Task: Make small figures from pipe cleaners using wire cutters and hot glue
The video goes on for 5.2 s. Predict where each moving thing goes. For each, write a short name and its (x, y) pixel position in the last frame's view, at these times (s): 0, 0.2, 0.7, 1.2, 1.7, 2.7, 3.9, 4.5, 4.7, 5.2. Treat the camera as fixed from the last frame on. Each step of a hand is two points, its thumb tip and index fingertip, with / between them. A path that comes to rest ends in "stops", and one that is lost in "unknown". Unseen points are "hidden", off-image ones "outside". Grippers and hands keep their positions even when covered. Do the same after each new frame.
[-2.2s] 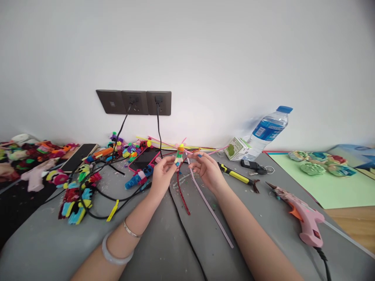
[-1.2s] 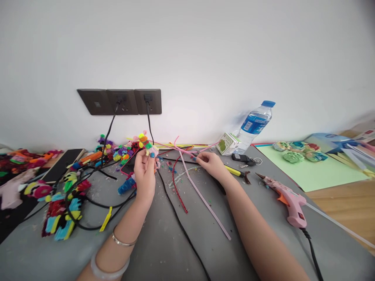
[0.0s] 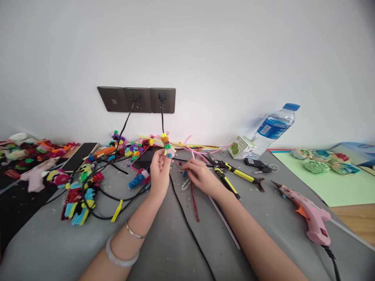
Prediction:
small multicolored pipe cleaner figure: (168, 145) (167, 146) (170, 146) (171, 146) (170, 147) (170, 147) (186, 156) (184, 155) stops
pink hot glue gun: (307, 210) (307, 210) (307, 210) (307, 210) (307, 210) (307, 210) (311, 211) (258, 153) (224, 155) (220, 166)
left hand: (171, 154)/(169, 151) (171, 154)/(169, 151) (173, 155)/(170, 152) (174, 155)/(171, 153) (173, 155)/(171, 153) (174, 155)/(172, 153) (190, 167)/(187, 163) (189, 164)/(186, 162) stops
right hand: (190, 172)/(180, 172) (190, 173)/(177, 171) (187, 174)/(174, 172) (187, 174)/(173, 172) (191, 170)/(177, 167) (209, 179)/(201, 186) (303, 217)/(320, 236) (236, 169)/(233, 160) (216, 169)/(211, 166) (217, 179)/(211, 186)

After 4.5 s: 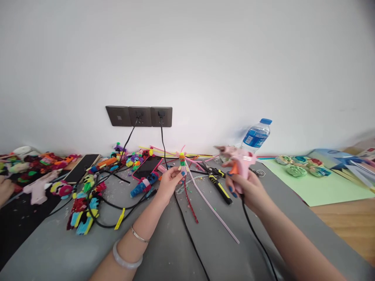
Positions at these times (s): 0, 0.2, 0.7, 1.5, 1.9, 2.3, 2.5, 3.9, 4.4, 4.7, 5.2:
pink hot glue gun: (240, 160) (215, 163) (213, 173) (213, 175) (214, 174) (214, 174) (214, 174) (242, 163) (303, 194) (290, 214) (288, 211)
right hand: (226, 174)/(223, 167) (209, 175)/(206, 173) (211, 183)/(206, 191) (209, 184)/(204, 190) (210, 183)/(207, 191) (211, 184)/(208, 191) (211, 184)/(208, 192) (237, 172)/(229, 182) (303, 195)/(288, 202) (293, 217)/(287, 223) (295, 218)/(307, 221)

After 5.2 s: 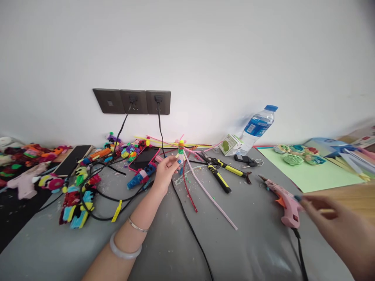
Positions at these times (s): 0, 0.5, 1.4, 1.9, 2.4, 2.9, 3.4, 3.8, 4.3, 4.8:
small multicolored pipe cleaner figure: (180, 151) (180, 151) (181, 151) (181, 151) (182, 152) (184, 153) (188, 160) stops
left hand: (184, 160)/(179, 159) (182, 159)/(177, 159) (183, 160)/(179, 159) (183, 159)/(179, 159) (184, 160)/(181, 160) (186, 162)/(183, 161) (192, 171)/(187, 169) stops
right hand: (293, 205)/(304, 206) (194, 168)/(197, 169) (194, 181)/(193, 182) (194, 175)/(192, 177) (193, 178)/(191, 179) (194, 168)/(195, 171) (194, 162)/(194, 166) (194, 164)/(193, 166) stops

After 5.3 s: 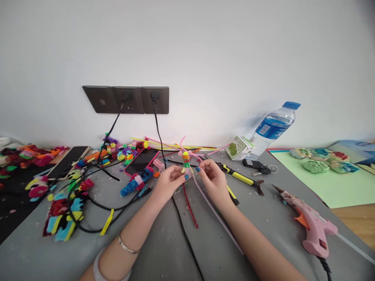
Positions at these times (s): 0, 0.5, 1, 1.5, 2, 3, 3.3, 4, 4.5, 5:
small multicolored pipe cleaner figure: (186, 165) (187, 165) (190, 167) (191, 168) (192, 168) (193, 168) (193, 168) (190, 164) (192, 163) (185, 164)
right hand: (197, 167)/(200, 170) (188, 172)/(189, 172) (190, 171)/(191, 174) (191, 171)/(191, 173) (191, 171)/(193, 174) (192, 171)/(193, 174) (191, 171)/(194, 174) (190, 171)/(191, 173) (188, 173)/(189, 174) (191, 170)/(191, 174)

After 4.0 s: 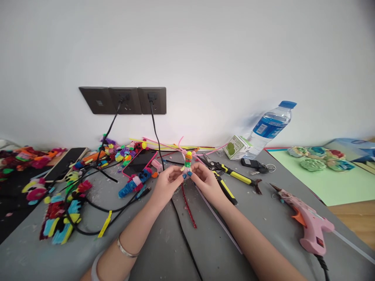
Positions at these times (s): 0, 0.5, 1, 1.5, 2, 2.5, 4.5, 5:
small multicolored pipe cleaner figure: (187, 164) (189, 164) (183, 164) (188, 162) (177, 151) (127, 142) hidden (111, 154)
left hand: (188, 175)/(186, 172) (185, 172)/(182, 169) (189, 177)/(183, 173) (186, 172)/(182, 170) (175, 164)/(170, 161) (132, 152)/(127, 151) unknown

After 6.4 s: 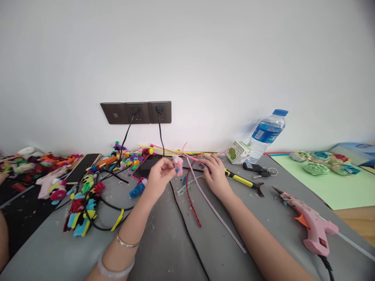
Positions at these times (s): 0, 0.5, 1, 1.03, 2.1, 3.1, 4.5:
small pale pink pipe cleaner figure: (178, 164) (187, 176) (178, 178) (178, 178) (179, 175) hidden hidden
bright pink pipe cleaner: (175, 152) (175, 152) (189, 142) (191, 143) (194, 160) (202, 200) (202, 196)
long pale pink pipe cleaner: (211, 206) (211, 206) (216, 205) (216, 205) (228, 234) stops
left hand: (177, 167)/(169, 168) (184, 180)/(181, 178) (175, 183)/(173, 183) (175, 183)/(173, 184) (179, 165)/(181, 161) (194, 176)/(193, 175) (192, 171)/(191, 168)
right hand: (205, 167)/(197, 162) (202, 171)/(194, 165) (212, 158)/(209, 155) (213, 158)/(209, 155) (223, 154)/(223, 153) (193, 172)/(195, 180) (192, 174)/(195, 181)

